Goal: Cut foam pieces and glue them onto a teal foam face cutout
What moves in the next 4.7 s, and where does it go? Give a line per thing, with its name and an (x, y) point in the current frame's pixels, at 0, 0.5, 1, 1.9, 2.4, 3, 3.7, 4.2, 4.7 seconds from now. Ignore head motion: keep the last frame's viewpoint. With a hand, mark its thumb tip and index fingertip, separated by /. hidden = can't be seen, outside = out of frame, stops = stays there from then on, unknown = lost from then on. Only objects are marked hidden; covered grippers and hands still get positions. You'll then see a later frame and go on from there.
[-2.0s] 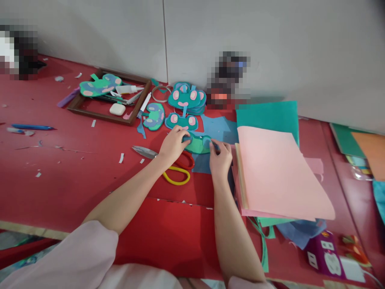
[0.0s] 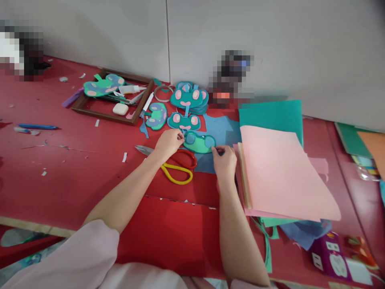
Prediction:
left hand: (183, 140)/(183, 140) (182, 140)/(183, 140) (182, 140)/(183, 141) (183, 139)/(183, 140) (183, 139)/(183, 140) (183, 140)/(183, 138) (180, 129)/(182, 127) (186, 130)/(187, 132) (192, 141)/(190, 135)
right hand: (215, 148)/(216, 149) (221, 148)/(216, 147) (216, 148)/(215, 150) (213, 148)/(216, 149) (207, 149)/(215, 148) (212, 149)/(209, 146) (223, 146)/(218, 142) (216, 146)/(213, 144) (207, 145)/(212, 142)

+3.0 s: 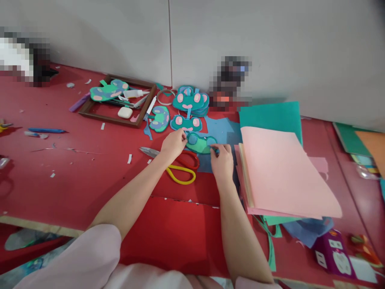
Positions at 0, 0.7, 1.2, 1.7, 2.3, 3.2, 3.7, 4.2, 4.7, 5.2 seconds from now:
blue foam circle: (192, 138) (192, 138) (192, 138) (193, 137) (188, 126) (203, 131) stops
blue foam circle: (211, 142) (211, 142) (211, 142) (213, 144) (224, 139) (229, 133) stops
left hand: (186, 141)/(186, 140) (183, 131)/(184, 129) (189, 131)/(189, 134) (194, 142)/(192, 137) (183, 128)/(186, 123) (196, 139)/(203, 125) (193, 137)/(200, 133) (207, 151)/(205, 153) (206, 151)/(206, 150) (199, 141)/(197, 143)
right hand: (214, 150)/(211, 147) (224, 146)/(220, 143) (218, 146)/(215, 144) (209, 146)/(213, 143) (224, 141)/(221, 137) (215, 146)/(210, 142) (213, 146)/(207, 142) (213, 150)/(207, 146) stops

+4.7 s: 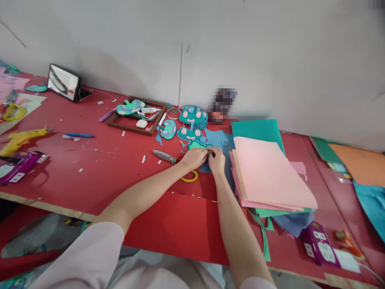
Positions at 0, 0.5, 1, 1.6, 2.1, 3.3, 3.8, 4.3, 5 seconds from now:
red and yellow handled scissors: (176, 161) (176, 161) (161, 156) stops
thin white tape roll: (174, 113) (174, 113) (174, 113) (174, 113) (174, 113) (174, 112) (172, 113) (183, 102) (207, 143)
left hand: (206, 155)/(206, 155) (201, 146)/(198, 149) (189, 146)/(186, 147) (205, 156)/(207, 152) (203, 157)/(207, 152) (178, 120)/(183, 119) (175, 121)/(176, 120) (184, 114)/(184, 113) (203, 151)/(204, 151)
right hand: (212, 153)/(206, 150) (211, 153)/(205, 151) (211, 152)/(205, 151) (210, 157)/(207, 151) (223, 167)/(231, 160) (207, 155)/(204, 149) (206, 155)/(203, 149) (205, 154)/(202, 149) (218, 146)/(209, 147)

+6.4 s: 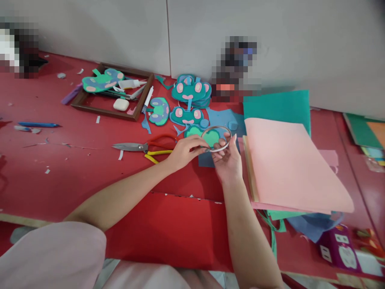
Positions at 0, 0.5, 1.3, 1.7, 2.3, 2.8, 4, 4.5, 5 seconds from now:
thin white tape roll: (216, 139) (205, 133) (213, 133) (210, 131) (213, 134) (218, 140) (213, 137) (216, 141) (214, 137)
left hand: (208, 149)/(209, 149) (195, 137)/(209, 137) (207, 150)/(211, 152) (204, 147)/(208, 146) (209, 152)/(212, 146) (209, 154)/(210, 153) (208, 152)/(211, 149) (209, 155)/(213, 150) (201, 151)/(210, 150)
right hand: (235, 135)/(221, 137) (202, 147)/(197, 144) (213, 142)/(211, 141) (207, 147)/(205, 145) (208, 149)/(203, 147) (231, 139)/(219, 142) (221, 141)/(212, 142) (231, 136)/(219, 140) (217, 141)/(212, 144)

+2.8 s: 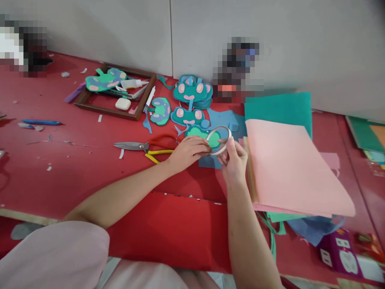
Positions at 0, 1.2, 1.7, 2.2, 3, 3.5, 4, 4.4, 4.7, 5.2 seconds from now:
thin white tape roll: (218, 140) (213, 137) (216, 141) (214, 138) (226, 132) (221, 135) (223, 138) (234, 140) (239, 134) (237, 133)
left hand: (209, 154)/(210, 154) (208, 153)/(211, 149) (209, 155)/(213, 150) (201, 151)/(210, 150) (199, 146)/(209, 135) (204, 143)/(202, 138) (203, 146)/(206, 143) (195, 148)/(208, 140) (202, 149)/(206, 138) (199, 148)/(200, 139)
right hand: (231, 140)/(219, 143) (221, 141)/(213, 142) (231, 137)/(219, 140) (217, 141)/(212, 144) (236, 139)/(227, 142) (232, 141)/(225, 145) (234, 138)/(224, 144) (249, 139)/(236, 145) (250, 139)/(239, 141) (245, 139)/(234, 140)

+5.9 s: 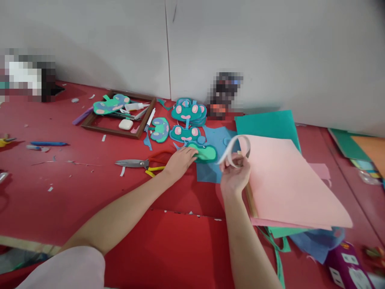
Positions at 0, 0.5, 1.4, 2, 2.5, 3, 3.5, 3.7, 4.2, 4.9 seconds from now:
light green foam cutout: (202, 152) (196, 136) (207, 155) (202, 155) (201, 154) (201, 154) (201, 154) (201, 154) (203, 156) (204, 157)
thin white tape roll: (239, 151) (248, 155) (239, 150) (227, 149) (223, 149) (211, 149) (225, 155) (225, 153) (234, 151) (237, 160)
left hand: (196, 157)/(198, 155) (192, 146)/(189, 148) (194, 154)/(198, 154) (192, 153)/(194, 150) (203, 159)/(201, 163) (201, 158)/(202, 157) (203, 162)/(205, 156) (201, 158)/(202, 156) (199, 156)/(202, 155) (198, 154)/(197, 153)
right hand: (246, 156)/(235, 160) (234, 155)/(222, 158) (233, 156)/(221, 156) (229, 155)/(218, 151) (230, 154)/(219, 149) (224, 154)/(220, 151) (210, 158)/(203, 152) (210, 157)/(204, 151) (215, 157)/(210, 149) (218, 153)/(219, 150)

